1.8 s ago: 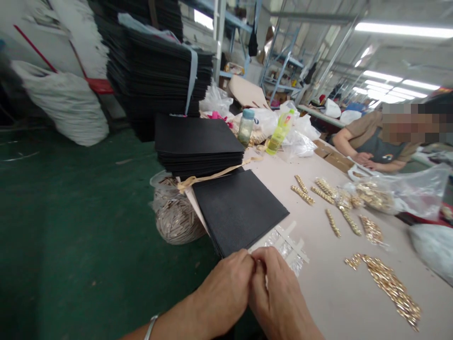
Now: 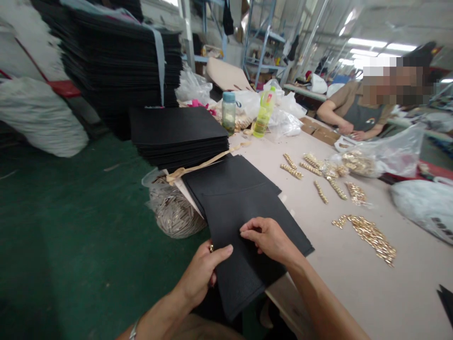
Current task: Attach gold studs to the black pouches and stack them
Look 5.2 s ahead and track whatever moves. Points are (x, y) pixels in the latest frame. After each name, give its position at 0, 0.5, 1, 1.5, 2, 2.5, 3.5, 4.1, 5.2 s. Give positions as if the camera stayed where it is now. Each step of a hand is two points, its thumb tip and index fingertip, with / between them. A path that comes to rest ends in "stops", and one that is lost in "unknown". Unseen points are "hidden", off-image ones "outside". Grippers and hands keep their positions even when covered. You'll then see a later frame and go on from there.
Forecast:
black pouch: (251, 244) (255, 240) (353, 268) (312, 268) (307, 265) (309, 267) (307, 265) (307, 266) outside
handful of gold studs: (211, 248) (236, 259) (273, 274) hidden hidden hidden hidden hidden hidden
gold stud: (240, 234) (248, 232) hidden hidden hidden hidden hidden hidden outside
left hand: (234, 245)/(233, 243) (234, 244)/(236, 249) (272, 266)/(310, 239) (280, 303)/(308, 284) (277, 289)/(303, 283) (280, 310)/(306, 286) (295, 326)/(309, 287) (296, 327)/(308, 288) unknown

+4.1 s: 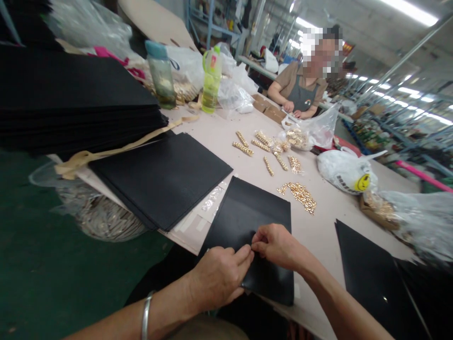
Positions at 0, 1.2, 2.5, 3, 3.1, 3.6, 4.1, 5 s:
black pouch: (253, 236) (376, 295) hidden hidden hidden (401, 297) stops
black pouch: (166, 176) (166, 176) (168, 181) (188, 204) (194, 213) (234, 244) (231, 242) (243, 229)
handful of gold studs: hidden hidden (98, 228) (117, 235) (131, 234) hidden hidden hidden
gold stud: hidden (377, 302) hidden hidden hidden hidden hidden (409, 304)
right hand: (257, 246)/(254, 250) (438, 310)/(422, 287) (182, 180)/(181, 183) (203, 215)/(202, 221) (211, 226)/(210, 233) (230, 237)/(228, 238) (225, 233)/(225, 233) (246, 223)/(250, 224)

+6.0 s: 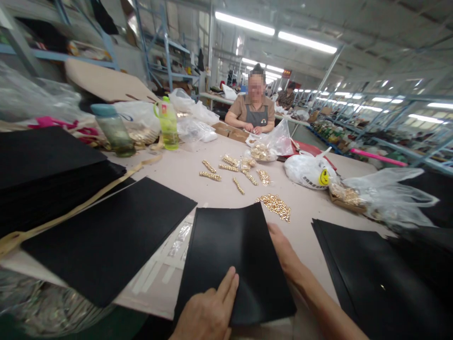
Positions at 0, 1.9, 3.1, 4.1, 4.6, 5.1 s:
left hand: (211, 330)/(238, 278) (213, 320)/(235, 281) (230, 328)/(238, 281) (235, 332)/(239, 286) stops
right hand: (263, 232)/(256, 225) (282, 238)/(276, 237) (290, 242)/(290, 240) (240, 275)/(236, 282) (239, 274)/(238, 282) (238, 276)/(237, 273)

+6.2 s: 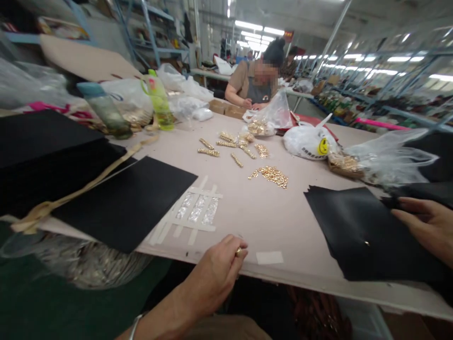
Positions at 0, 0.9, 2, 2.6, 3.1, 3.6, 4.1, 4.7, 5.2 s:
black pouch: (365, 236) (303, 218) stops
handful of gold studs: (239, 251) hidden (188, 228) (193, 227) hidden hidden hidden (194, 228) (194, 228)
left hand: (245, 250)/(251, 253) (203, 248)/(214, 243) (185, 236)/(187, 213) (189, 236)/(190, 212) (190, 232)/(194, 211) (192, 230)/(198, 211) (192, 231)/(199, 210) (195, 232)/(201, 214) (194, 232)/(195, 230)
right hand: (375, 214)/(376, 207) (199, 242)/(198, 244) (194, 228)/(188, 223) (196, 230)/(188, 227) (200, 225)/(190, 224) (198, 224)/(192, 222) (201, 225)/(194, 224) (200, 224)/(194, 221) (199, 226)/(195, 225)

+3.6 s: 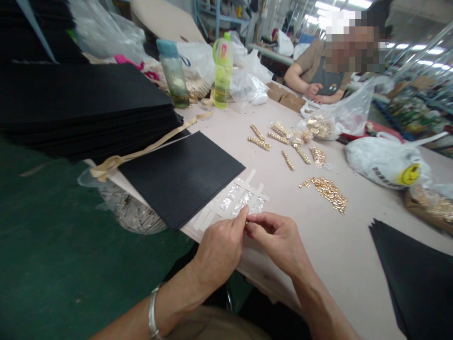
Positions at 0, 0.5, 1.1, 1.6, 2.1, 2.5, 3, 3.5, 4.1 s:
black pouch: (184, 175) (184, 175) (184, 175) (184, 175) (184, 175) (184, 175) (184, 175) (179, 178) (204, 207)
handful of gold studs: hidden hidden (245, 230) (244, 230) (245, 232) (245, 234) (207, 229) (105, 230) (156, 241)
left hand: (238, 228)/(247, 209) (238, 229)/(248, 209) (245, 235)/(253, 216) (242, 233)/(244, 232) (242, 235)/(244, 234) (241, 235)/(248, 228) (220, 228)/(222, 220) (134, 213)/(135, 215) (183, 232)/(186, 222)
right hand: (250, 227)/(243, 221) (252, 228)/(243, 224) (253, 229)/(246, 221) (251, 230)/(245, 227) (254, 235)/(245, 229) (254, 234)/(249, 223) (237, 214)/(234, 208) (198, 176)/(193, 180) (249, 224)/(243, 225)

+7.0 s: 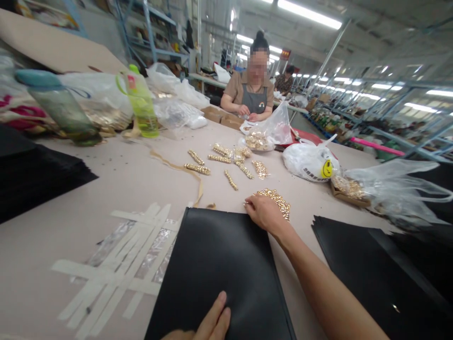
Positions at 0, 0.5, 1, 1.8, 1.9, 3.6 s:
black pouch: hidden hidden (221, 298) (223, 294) (222, 296) (248, 302)
gold stud: hidden hidden hidden (227, 307) (227, 308) (248, 305)
right hand: (249, 205)/(247, 206) (248, 205)/(248, 208) (260, 205)/(257, 206) (258, 253)/(258, 253) (256, 257)/(256, 258) (291, 283)/(287, 259)

